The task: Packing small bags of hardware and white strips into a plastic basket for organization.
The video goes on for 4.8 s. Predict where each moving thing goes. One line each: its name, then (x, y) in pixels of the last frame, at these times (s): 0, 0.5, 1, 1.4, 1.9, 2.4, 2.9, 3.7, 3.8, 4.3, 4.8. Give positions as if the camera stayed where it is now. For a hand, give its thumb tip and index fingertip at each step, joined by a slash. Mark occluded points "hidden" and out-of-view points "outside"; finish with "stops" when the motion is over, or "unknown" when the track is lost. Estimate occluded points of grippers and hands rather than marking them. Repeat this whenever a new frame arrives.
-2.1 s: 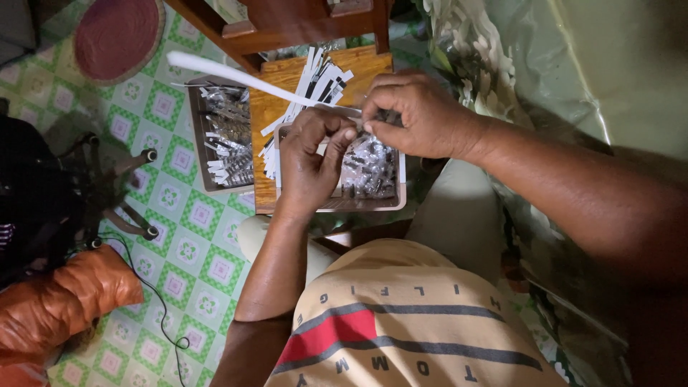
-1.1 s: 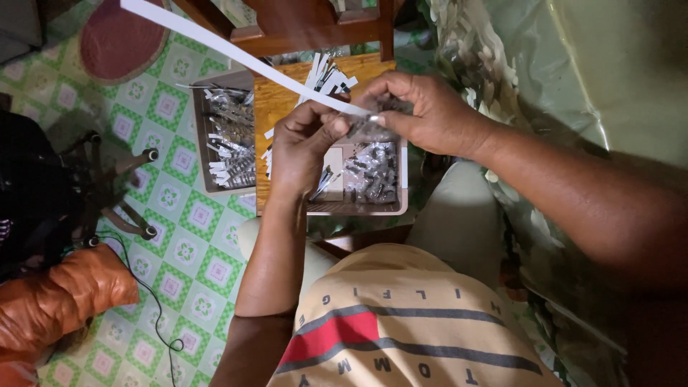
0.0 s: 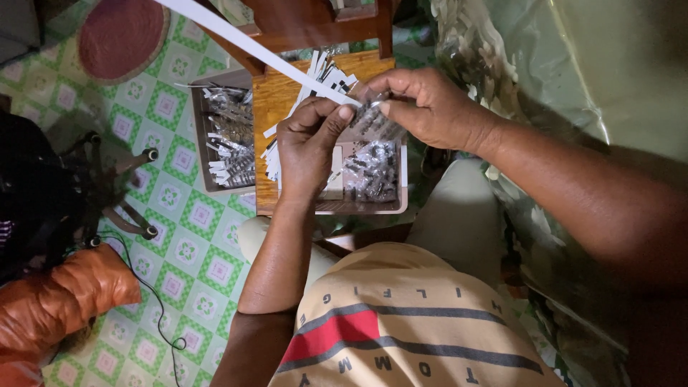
long white paper strip with small bags attached: (274, 60) (272, 61) (243, 59) (247, 61) (285, 61) (277, 55) (267, 54) (241, 118) (241, 118) (235, 136) (228, 151)
small stapler: hidden hidden hidden hidden hidden hidden (333, 164) (332, 142) (334, 142) (336, 138) (343, 135)
small clear bag of dark pieces: (371, 120) (370, 116) (375, 111) (379, 108) (378, 111) (384, 106) (387, 104) hidden hidden hidden hidden
left hand: (349, 111)/(348, 112) (353, 111)/(350, 119) (356, 111)/(355, 115) (360, 110)/(360, 114) (343, 114)/(345, 103) (333, 181)/(326, 170) (337, 166)/(332, 157) (335, 157)/(326, 122) (338, 158)/(331, 120) (341, 156)/(329, 118) (348, 149)/(336, 122)
right hand: (381, 106)/(358, 95) (372, 116)/(366, 106) (368, 118)/(371, 112) (375, 113)/(379, 111) (375, 109)/(381, 112) (376, 106)/(381, 108) (375, 105)/(381, 104) (365, 134)/(373, 126) (365, 135)/(372, 128) (366, 135)/(369, 128) (366, 135)/(367, 128)

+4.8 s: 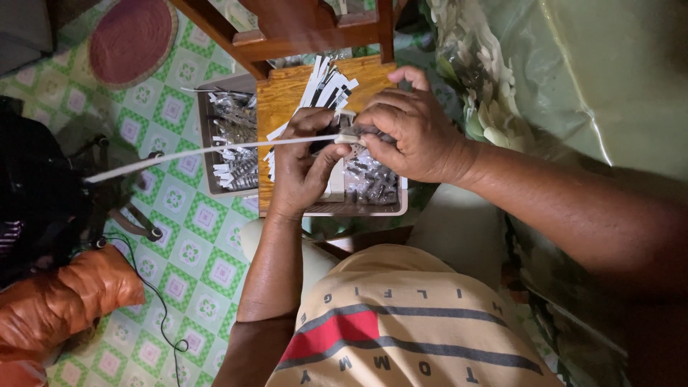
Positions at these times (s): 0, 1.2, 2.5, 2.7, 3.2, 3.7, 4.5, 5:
long white paper strip with small bags attached: (228, 147) (229, 100) (323, 76) (325, 77) (323, 82) (319, 84) (310, 81) (309, 79)
small stapler: (340, 132) (340, 137) hidden hidden hidden hidden (328, 175) (328, 175)
left hand: (345, 146)/(333, 121) (342, 148)/(336, 135) (328, 169)/(321, 163) (328, 171)/(324, 172) (335, 165)/(335, 158) (350, 177)/(347, 170) (369, 200)/(397, 196) (367, 200)/(392, 188)
right hand: (362, 133)/(363, 126) (350, 144)/(354, 128) (375, 111)/(374, 96) (374, 109)/(375, 97) (374, 110)/(374, 98) (372, 110)/(374, 100) (367, 109)/(367, 97) (370, 108)/(368, 98)

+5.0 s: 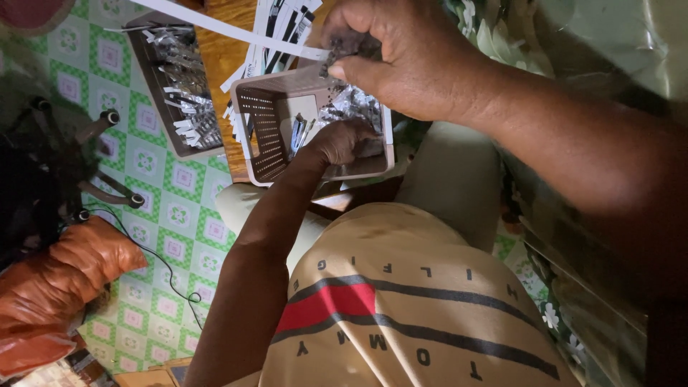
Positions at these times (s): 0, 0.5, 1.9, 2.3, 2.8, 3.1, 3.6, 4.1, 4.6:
long white paper strip with small bags attached: (237, 33) (260, 29) (264, 6) (222, 34) (227, 28) (224, 33) (224, 35) stops
small clear bag of dark pieces: hidden (359, 119) (311, 142) (310, 133) (312, 114) (314, 116) (315, 121) (317, 122) (320, 129)
left hand: (352, 154)/(379, 137) (354, 117)/(362, 113) (279, 161)/(293, 159) (282, 153)/(296, 152) (278, 139)/(287, 128) (289, 126)/(275, 103) (289, 121)/(293, 104) (295, 127)/(293, 117) (314, 143)/(306, 141)
right hand: (333, 67)/(328, 53) (338, 58)/(331, 48) (344, 68)/(310, 3) (320, 128)/(307, 109) (328, 118)/(325, 105) (329, 116)/(331, 104) (322, 108)/(335, 107) (322, 123)/(331, 110) (326, 123)/(326, 110)

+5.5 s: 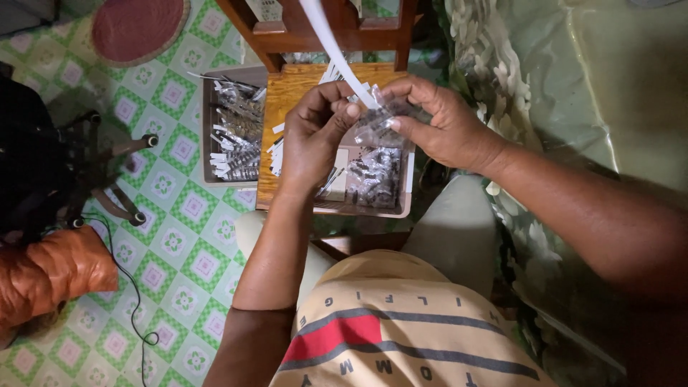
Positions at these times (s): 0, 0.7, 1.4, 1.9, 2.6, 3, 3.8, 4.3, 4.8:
long white paper strip with small bags attached: (342, 62) (310, 57) (313, 50) (296, 43) (314, 49) (315, 45) (305, 36) (271, 86) (265, 87)
small stapler: (330, 181) (330, 181) (330, 181) (330, 181) (330, 181) (330, 181) (341, 137) (343, 127) (361, 124)
small clear bag of dark pieces: (375, 124) (388, 121) (398, 115) (398, 112) (395, 116) (404, 111) (409, 105) hidden hidden
left hand: (365, 105)/(359, 89) (369, 105)/(365, 116) (384, 110)/(379, 121) (381, 105)/(377, 115) (379, 109)/(376, 107) (345, 158)/(336, 157) (342, 151)/(335, 132) (349, 150)/(340, 113) (365, 145)/(346, 109)
right hand: (385, 119)/(375, 90) (393, 113)/(384, 95) (391, 116)/(389, 105) (391, 113)/(391, 102) (398, 108)/(393, 99) (401, 107)/(397, 99) (405, 104)/(401, 96) (391, 119)/(390, 115) (386, 124)/(391, 118)

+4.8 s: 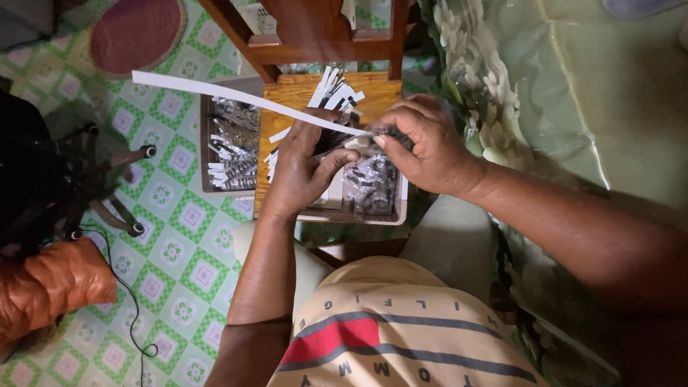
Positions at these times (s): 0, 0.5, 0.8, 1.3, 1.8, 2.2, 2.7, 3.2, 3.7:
long white paper strip with small bags attached: (258, 101) (252, 91) (246, 115) (245, 86) (249, 89) (256, 80) (296, 58) (362, 74) (383, 81)
small stapler: (348, 140) (358, 133) (361, 130) (361, 131) (360, 134) (359, 134) (341, 125) (331, 150) hidden
left hand: (357, 155)/(338, 121) (368, 148)/(351, 117) (369, 147)/(354, 127) (366, 144)/(351, 123) (372, 146)/(358, 125) (367, 146)/(355, 136) (354, 135)/(341, 117) (340, 162)/(325, 161) (329, 182)/(324, 181)
right hand: (378, 134)/(382, 129) (381, 131)/(382, 123) (381, 133)/(379, 126) (379, 136)/(378, 125) (372, 143)/(370, 114) (374, 138)/(372, 111) (385, 127)/(377, 93) (392, 114)/(397, 101) (397, 100)/(403, 91)

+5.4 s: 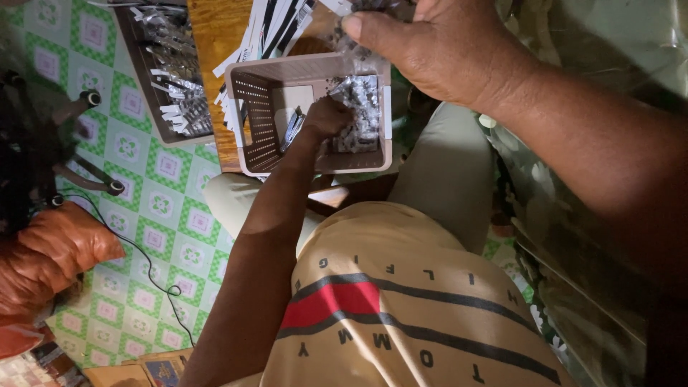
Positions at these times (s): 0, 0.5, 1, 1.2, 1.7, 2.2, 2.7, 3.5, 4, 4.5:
long white paper strip with small bags attached: hidden hidden outside outside outside outside (177, 0) (169, 9) (157, 14) (172, 5)
small clear bag of dark pieces: hidden (352, 97) (352, 76) (337, 79) (310, 117) (306, 127) (323, 109) (334, 97) (340, 94) (351, 83)
left hand: (350, 116)/(344, 127) (349, 108)/(351, 102) (338, 84)/(328, 76) (328, 92)/(313, 82) (304, 123)/(283, 114) (257, 131)/(261, 121) (302, 102)/(277, 74) (310, 81)/(299, 90) (323, 86)/(310, 102) (338, 84)/(324, 102)

